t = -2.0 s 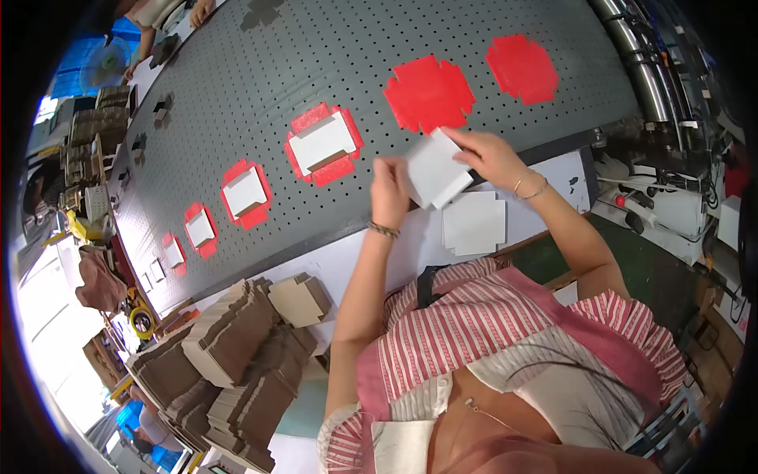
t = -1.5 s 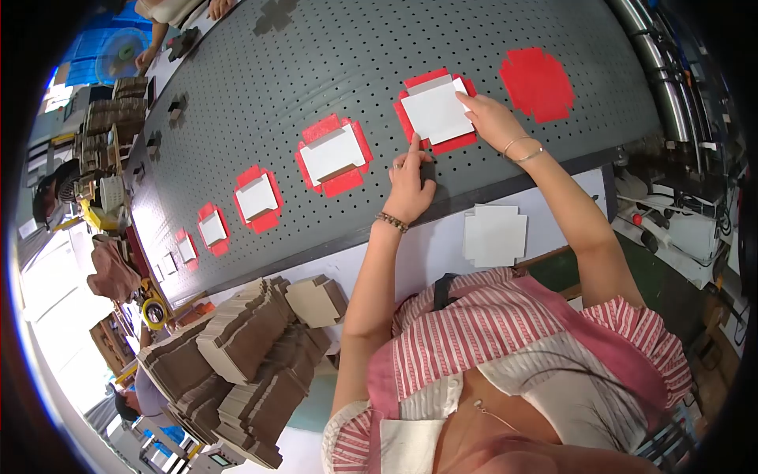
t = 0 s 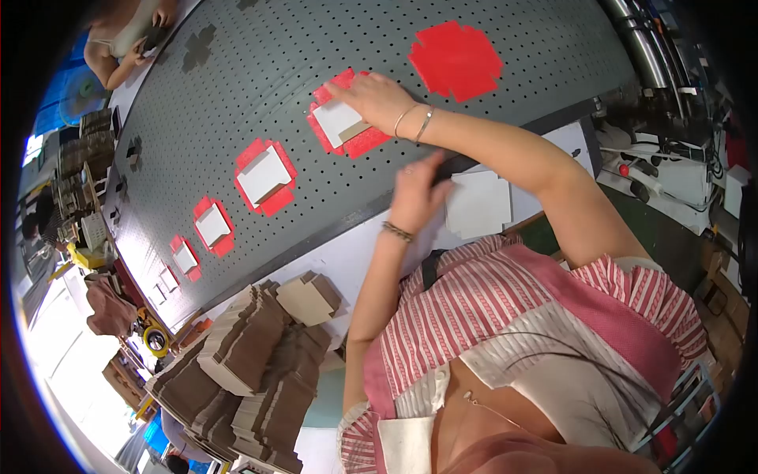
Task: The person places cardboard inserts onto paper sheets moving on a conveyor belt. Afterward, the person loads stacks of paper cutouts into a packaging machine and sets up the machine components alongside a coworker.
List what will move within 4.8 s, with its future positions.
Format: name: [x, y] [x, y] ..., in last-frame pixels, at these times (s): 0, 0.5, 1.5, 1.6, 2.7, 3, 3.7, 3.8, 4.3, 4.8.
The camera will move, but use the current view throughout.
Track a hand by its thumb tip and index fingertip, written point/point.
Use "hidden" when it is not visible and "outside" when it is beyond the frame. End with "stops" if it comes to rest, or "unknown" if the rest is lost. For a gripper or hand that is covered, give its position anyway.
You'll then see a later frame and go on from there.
white cardboard insert: [342, 117] [243, 261] stops
white cardboard insert: [478, 204] [444, 147] [414, 82] [413, 82] [339, 141] [309, 221] stops
stack of cardboard inserts: [309, 299] [309, 299] [309, 299] [309, 299] [309, 299] [309, 299] [317, 278] [349, 284] [402, 266] [464, 261]
left hand: [448, 184]/[439, 162] [413, 140]/[404, 138] [408, 157]/[394, 110] [407, 158]/[392, 110] [369, 261]/[345, 243] [336, 327]/[323, 330] [331, 313]/[306, 314] [347, 307]/[306, 302] [395, 308]/[351, 289] [465, 281]/[445, 248]
right hand: [364, 114]/[335, 86] [477, 129]/[461, 118] [446, 77]/[433, 64] [446, 79]/[432, 66] [373, 124]/[334, 104] [336, 312]/[286, 310] [336, 289]/[309, 272] [367, 297]/[335, 285] [415, 289]/[412, 229] [482, 278]/[467, 245]

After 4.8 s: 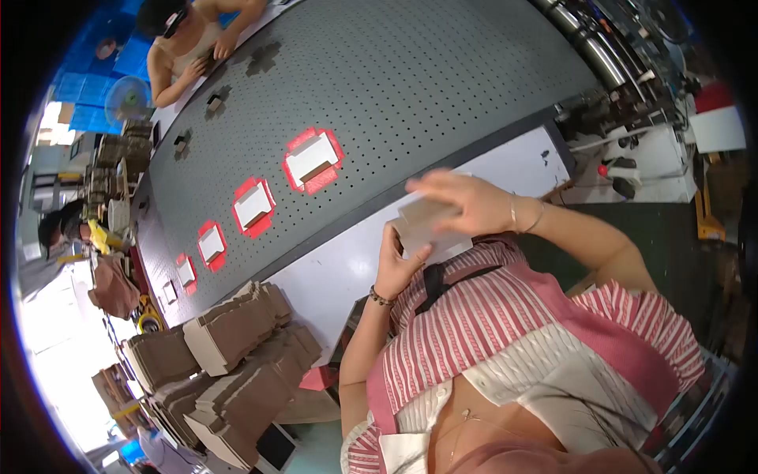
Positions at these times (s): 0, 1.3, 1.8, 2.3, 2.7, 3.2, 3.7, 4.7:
stack of cardboard inserts: [431, 228] [470, 191] [460, 189] stops
gray rag: hidden hidden hidden hidden hidden [591, 167] [587, 164] [585, 142]
left hand: [432, 245]/[413, 215] [465, 206]/[439, 181] [443, 200]/[399, 176] [589, 211]/[602, 199] [589, 209]/[592, 204] [586, 192]/[586, 194] [591, 190]/[591, 184] [586, 191]/[579, 178]
right hand: [442, 228]/[414, 178] [488, 197]/[492, 177] [547, 178]/[558, 155] [567, 162]/[566, 160] [592, 185]/[591, 192] [595, 206]/[592, 201] [597, 183]/[585, 180] [580, 143]/[583, 141]

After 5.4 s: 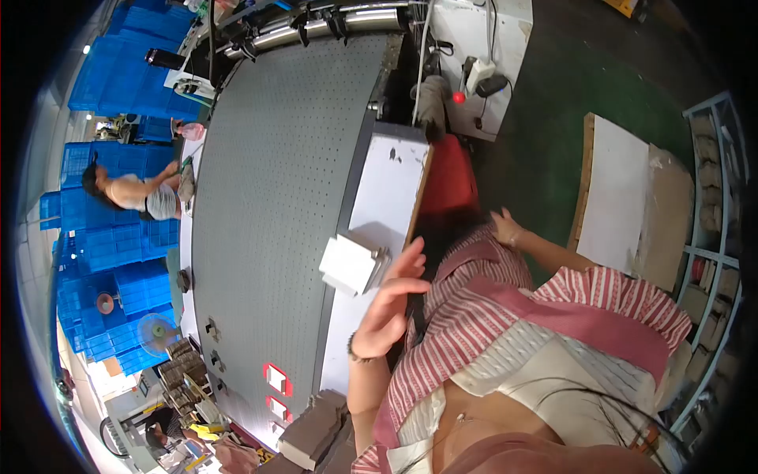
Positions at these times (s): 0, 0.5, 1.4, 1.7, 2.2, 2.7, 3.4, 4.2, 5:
left hand: [404, 321]/[427, 285] outside unknown
right hand: [493, 230]/[492, 211] [565, 282]/[568, 278] [568, 259]/[566, 265] [598, 225]/[597, 225] [574, 151]/[570, 149] [613, 119]/[614, 123] [589, 36]/[589, 37] outside outside

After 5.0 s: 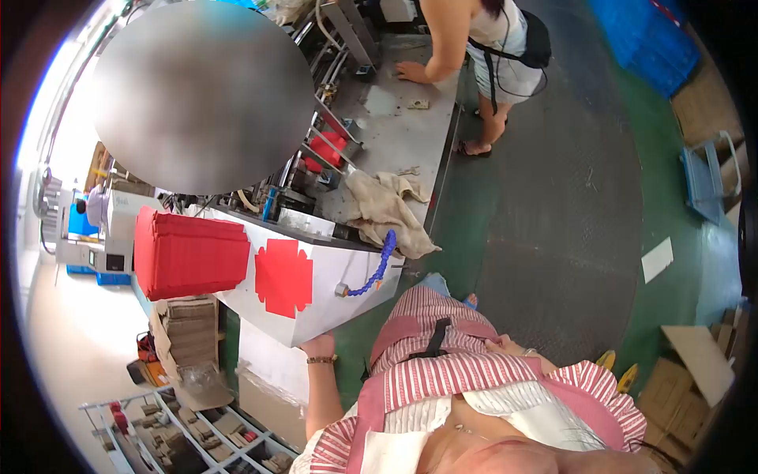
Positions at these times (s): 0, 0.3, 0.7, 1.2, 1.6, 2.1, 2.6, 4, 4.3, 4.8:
beige cloth: [390, 210] [390, 210] [390, 210] [390, 210] [390, 210] [390, 210] [390, 210] [406, 172] [400, 148] [382, 197]
left hand: [297, 321]/[304, 305] [303, 324]/[307, 312] [310, 326]/[313, 314] [329, 336]/[331, 330] [441, 262]/[439, 264] [435, 231]/[446, 230] [447, 211]/[435, 216] [410, 173]/[388, 184] [411, 159]/[378, 154] [374, 182]/[359, 201]
right hand: [483, 344]/[497, 341] [503, 306]/[509, 312] [499, 241]/[501, 240] [472, 188]/[478, 188] [484, 148]/[485, 151] [527, 170]/[521, 167] [501, 139]/[505, 154] [390, 161]/[392, 172] [388, 133]/[396, 154] [486, 122]/[487, 122]

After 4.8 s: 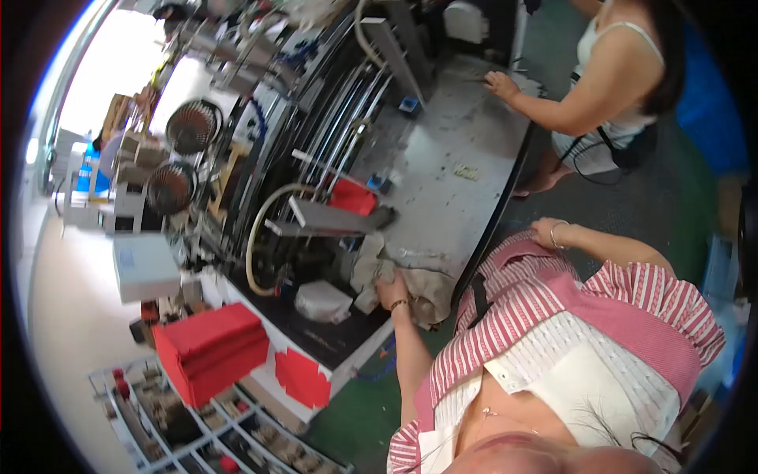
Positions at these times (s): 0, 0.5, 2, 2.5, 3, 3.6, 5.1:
beige cloth: [403, 284] [434, 283] [434, 283] [434, 283] [434, 283] [434, 283] [408, 312]
left hand: [397, 268]/[379, 278] [414, 258]/[387, 257] unknown
right hand: [534, 239]/[535, 232] [568, 268]/[572, 261] [638, 196]/[641, 195] [606, 199]/[610, 194] [597, 207]/[601, 203] [582, 207]/[579, 200] [419, 314]/[415, 311]

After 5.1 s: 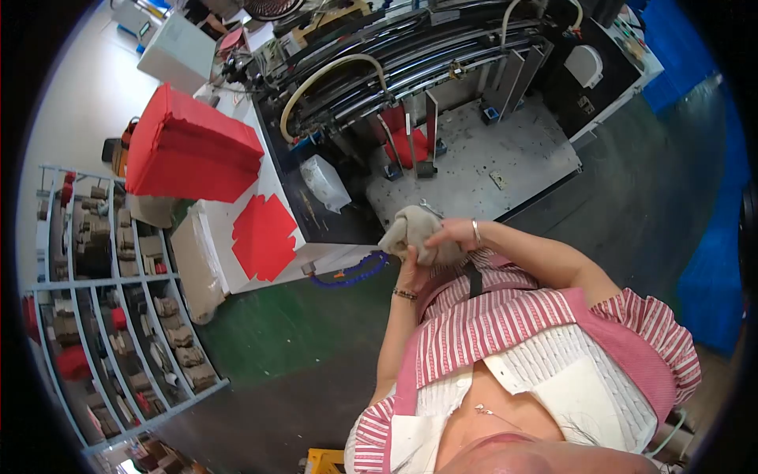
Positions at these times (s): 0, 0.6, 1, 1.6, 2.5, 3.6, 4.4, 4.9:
beige cloth: [417, 235] [430, 220] [427, 230] [408, 224] [401, 204] [394, 209] stops
metal guide post with dark base: [412, 145] [412, 145] [412, 145] [412, 145] [412, 145] [412, 145] [432, 159] [439, 184]
left hand: [412, 248]/[429, 234] [419, 233]/[417, 221] [418, 240]/[423, 228] [393, 226]/[403, 220] [413, 217]/[389, 226] [459, 145]/[441, 137] [438, 163]/[427, 149] [391, 181]/[382, 174]
right hand: [425, 243]/[417, 242] [424, 255]/[420, 237] [432, 253]/[432, 225] [454, 275]/[446, 227] [457, 169]/[453, 164] [467, 173]/[478, 174] [439, 183]/[447, 182] [411, 164]/[407, 154]

